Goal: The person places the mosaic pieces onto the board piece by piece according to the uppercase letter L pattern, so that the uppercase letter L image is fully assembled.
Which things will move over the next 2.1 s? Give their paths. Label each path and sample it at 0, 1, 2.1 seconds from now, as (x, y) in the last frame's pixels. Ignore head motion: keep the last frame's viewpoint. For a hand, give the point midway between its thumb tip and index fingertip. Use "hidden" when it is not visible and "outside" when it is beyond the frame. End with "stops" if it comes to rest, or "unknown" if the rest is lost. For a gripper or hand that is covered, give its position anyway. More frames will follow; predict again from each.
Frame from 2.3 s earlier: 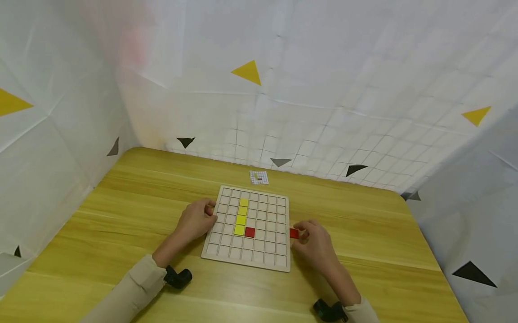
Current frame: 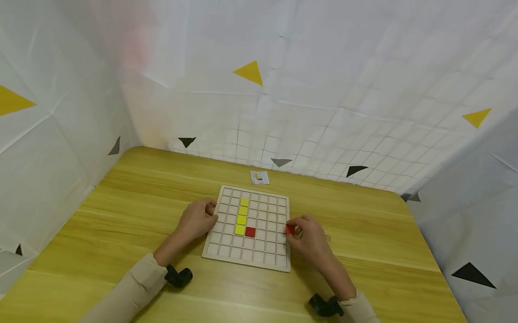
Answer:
red square mosaic tile: (290, 230) (269, 230) (260, 232)
right hand: (293, 232) (272, 232) (265, 234)

